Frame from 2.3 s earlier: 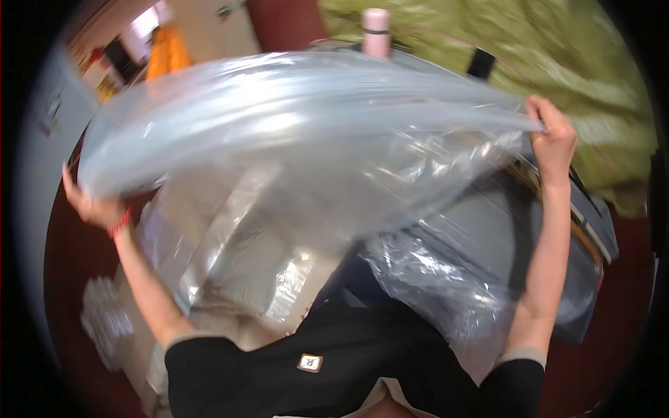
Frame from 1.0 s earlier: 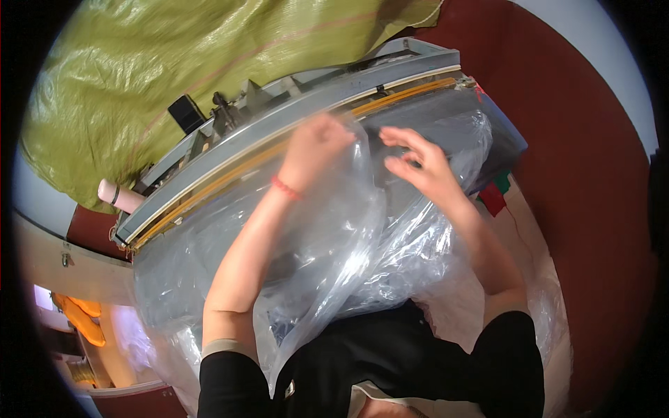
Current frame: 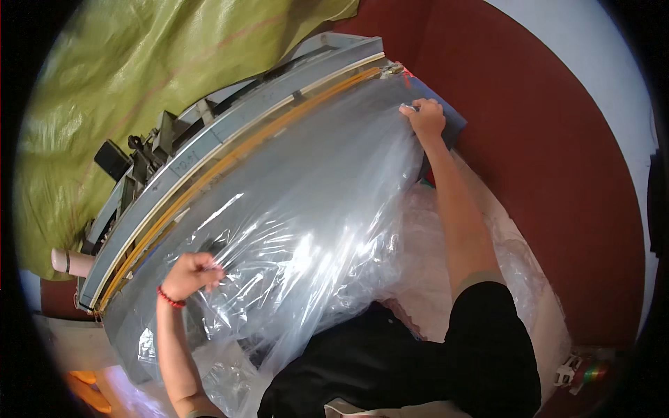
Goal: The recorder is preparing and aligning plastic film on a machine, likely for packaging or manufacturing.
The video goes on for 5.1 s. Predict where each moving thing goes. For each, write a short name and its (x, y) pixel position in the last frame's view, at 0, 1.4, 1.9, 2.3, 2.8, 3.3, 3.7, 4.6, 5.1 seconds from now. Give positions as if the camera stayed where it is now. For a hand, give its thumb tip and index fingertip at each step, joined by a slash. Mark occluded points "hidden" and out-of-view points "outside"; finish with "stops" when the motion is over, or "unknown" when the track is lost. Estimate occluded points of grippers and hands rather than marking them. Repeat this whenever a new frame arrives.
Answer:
large clear plastic film sheet: (303, 230) (236, 278) (237, 261) (232, 271) (200, 331) (226, 326) (276, 291) (236, 311) (241, 296)
left hand: (219, 276)/(218, 276) (110, 296)/(114, 296) (109, 288)/(112, 292) (112, 289)/(112, 290) (119, 338)/(118, 342) (139, 336)/(123, 332) (201, 295)/(191, 288) (165, 328)/(147, 314) (131, 293)/(128, 292)
right hand: (408, 108)/(416, 106) (367, 77)/(366, 78) (357, 77)/(364, 78) (360, 73)/(368, 75) (218, 218)/(224, 216) (393, 113)/(394, 112) (393, 112)/(394, 110) (407, 111)/(407, 110) (423, 109)/(420, 109)

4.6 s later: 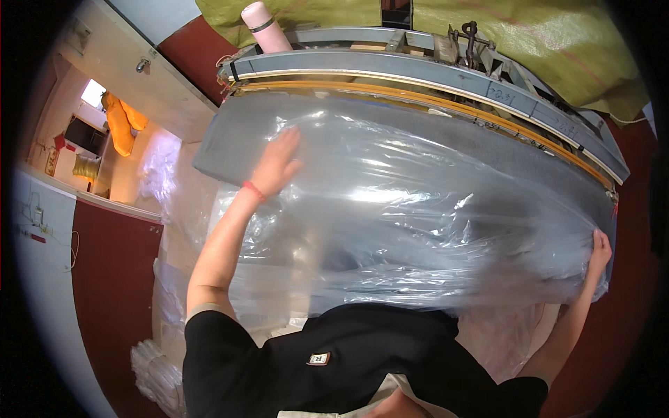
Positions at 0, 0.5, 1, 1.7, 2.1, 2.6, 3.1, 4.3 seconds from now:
large clear plastic film sheet: (387, 219) (402, 213) (428, 201) (433, 207) (437, 235) (405, 223) (348, 232) (339, 242)
left hand: (304, 163)/(300, 136) (297, 107)/(293, 103) (272, 84)/(274, 90) (256, 87)/(259, 89) (248, 173)/(243, 164) (234, 172)/(247, 173) (355, 296)/(371, 259) (289, 158)/(287, 157)
right hand: (598, 232)/(597, 230) (604, 242)/(602, 239) (596, 177)/(594, 178) (605, 174)/(607, 175) (601, 294)/(595, 292) (600, 145)/(587, 132) (425, 287)/(422, 268) (324, 151)/(313, 138)

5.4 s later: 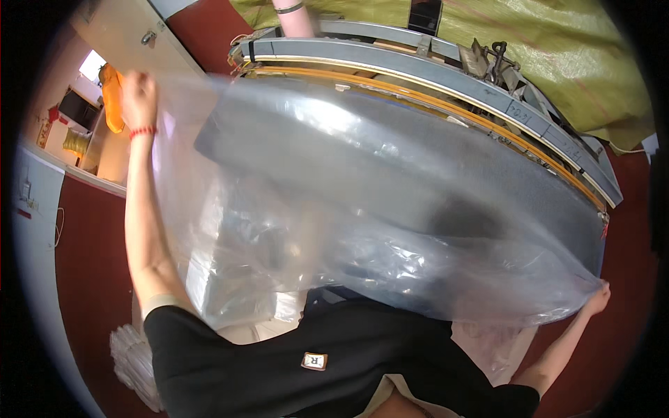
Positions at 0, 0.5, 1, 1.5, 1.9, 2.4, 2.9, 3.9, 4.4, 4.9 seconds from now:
large clear plastic film sheet: (340, 209) (394, 210) (461, 247) (485, 251) (417, 271) (372, 225) (379, 242) (370, 257) (384, 239) (403, 239)
left hand: (152, 73)/(145, 76) (257, 93)/(250, 84) (439, 140)/(438, 141) (532, 326)/(537, 325) (246, 256)/(268, 232) (193, 94)/(183, 72) (273, 165)/(278, 151) (272, 210)/(269, 210) (264, 125)/(258, 125) (284, 122)/(281, 119)
right hand: (607, 282)/(605, 284) (604, 269)/(605, 273) (600, 249)/(596, 252) (599, 244)/(595, 249) (599, 247)/(599, 248) (601, 251)/(600, 255) (601, 248)/(601, 249) (602, 244)/(600, 247) (608, 256)/(605, 256) (609, 287)/(605, 282)

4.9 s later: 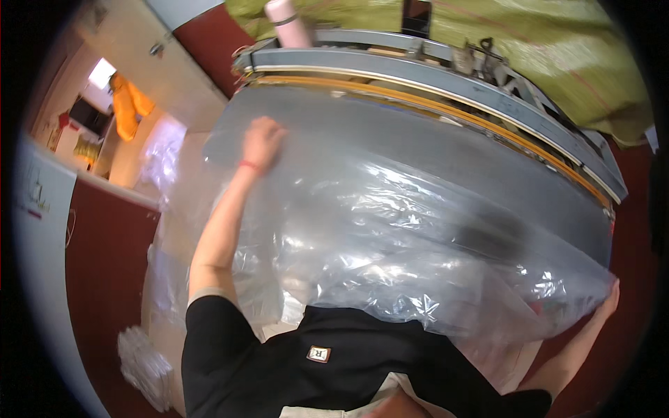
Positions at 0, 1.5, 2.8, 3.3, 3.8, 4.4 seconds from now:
large clear plastic film sheet: (397, 240) (435, 211) (406, 269) (439, 217) (479, 242) (444, 254)
left hand: (278, 131)/(275, 128) (259, 91)/(260, 92) (332, 283)/(329, 280) (199, 93)/(198, 93) (312, 83)/(311, 80) (512, 309)/(518, 297)
right hand: (617, 281)/(613, 276) (616, 220)/(614, 221) (621, 255)/(621, 253) (612, 256)/(610, 259) (607, 258)/(606, 265) (608, 260)/(608, 267)

